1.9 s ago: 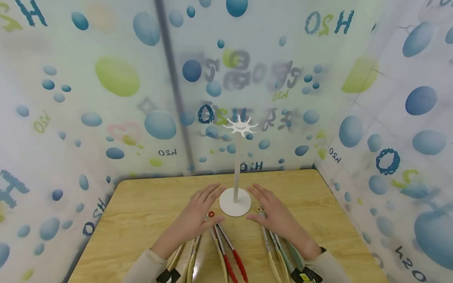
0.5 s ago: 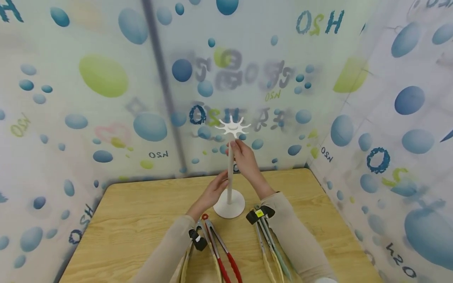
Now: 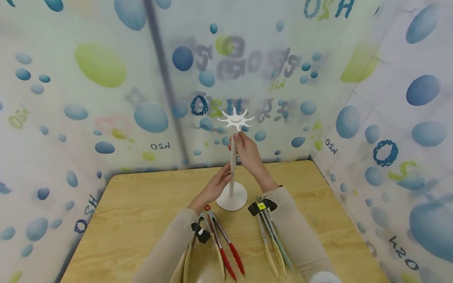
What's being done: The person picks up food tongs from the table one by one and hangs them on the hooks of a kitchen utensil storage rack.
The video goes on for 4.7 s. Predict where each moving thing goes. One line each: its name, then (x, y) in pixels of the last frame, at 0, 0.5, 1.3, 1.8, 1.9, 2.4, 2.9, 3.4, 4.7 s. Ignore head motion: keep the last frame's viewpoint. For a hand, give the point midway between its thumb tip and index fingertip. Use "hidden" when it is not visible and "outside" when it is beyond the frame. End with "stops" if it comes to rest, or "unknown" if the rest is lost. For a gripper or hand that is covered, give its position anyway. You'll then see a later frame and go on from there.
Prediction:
white utensil rack with hooks: (233, 162) (235, 166) (239, 174) (241, 180) (241, 182) (243, 186) (244, 187) (243, 187) (240, 180)
left hand: (228, 169) (229, 173) (233, 183) (236, 192) (236, 193) (237, 199) (237, 199) (241, 193) (238, 187)
right hand: (228, 137) (230, 141) (234, 149) (236, 157) (236, 159) (238, 163) (238, 165) (239, 164) (236, 157)

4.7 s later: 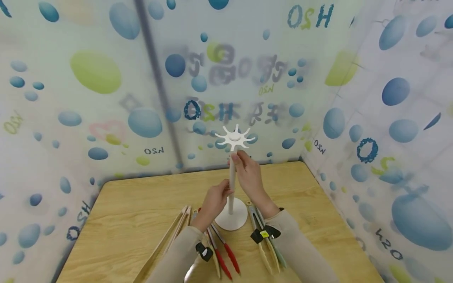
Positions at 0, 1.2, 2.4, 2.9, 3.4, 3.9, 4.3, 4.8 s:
wooden tongs: (161, 247) (161, 247) (163, 249) (158, 239) (159, 222) (168, 201) (172, 189) (180, 178)
left hand: (231, 187) (228, 188) (164, 226) (157, 218) (159, 205) (165, 187) (170, 177) (179, 166)
right hand: (228, 157) (226, 143) stops

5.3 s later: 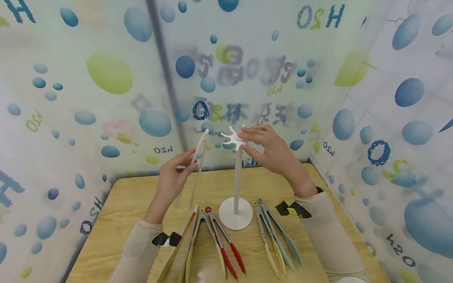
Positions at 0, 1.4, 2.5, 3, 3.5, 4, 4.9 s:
wooden tongs: (195, 167) (212, 164) (222, 167) (226, 168) (228, 169) (229, 169) (228, 166)
left hand: (192, 157) (208, 153) (217, 160) (221, 160) (222, 162) (224, 165) (198, 195)

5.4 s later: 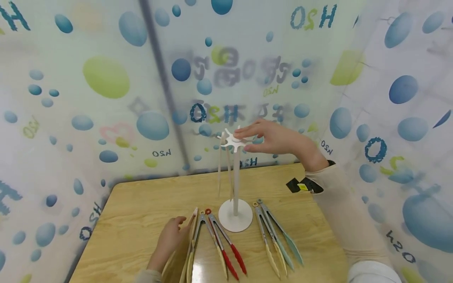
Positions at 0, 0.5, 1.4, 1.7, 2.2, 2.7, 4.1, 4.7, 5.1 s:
wooden tongs: (185, 248) (184, 248) (184, 248) (183, 247) (183, 246) (184, 246) (181, 244) (174, 224) (173, 209)
left hand: (183, 223) (181, 231) (179, 235) (177, 235) (179, 230) (182, 231) (178, 230) (170, 212) (170, 197)

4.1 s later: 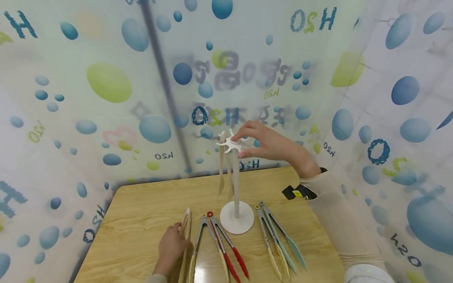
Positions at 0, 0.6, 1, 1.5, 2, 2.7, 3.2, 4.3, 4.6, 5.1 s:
wooden tongs: (182, 246) (175, 225) (173, 210) (181, 189) (191, 175) (204, 167) (207, 167) (215, 171) stops
left hand: (180, 233) (172, 214) (172, 199) (179, 181) (190, 168) (204, 162) (206, 161) (214, 164) stops

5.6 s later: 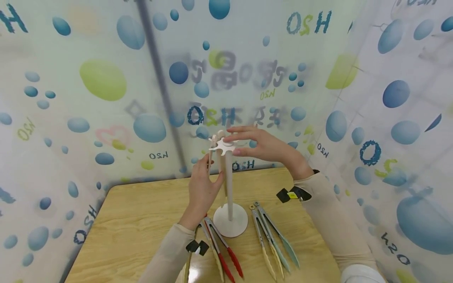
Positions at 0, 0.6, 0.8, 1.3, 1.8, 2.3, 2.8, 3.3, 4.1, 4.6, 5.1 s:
left hand: (213, 164) (210, 157) (211, 155) (201, 163) (194, 205) (189, 231) (187, 237) (186, 232) (196, 239) (196, 238) (192, 232)

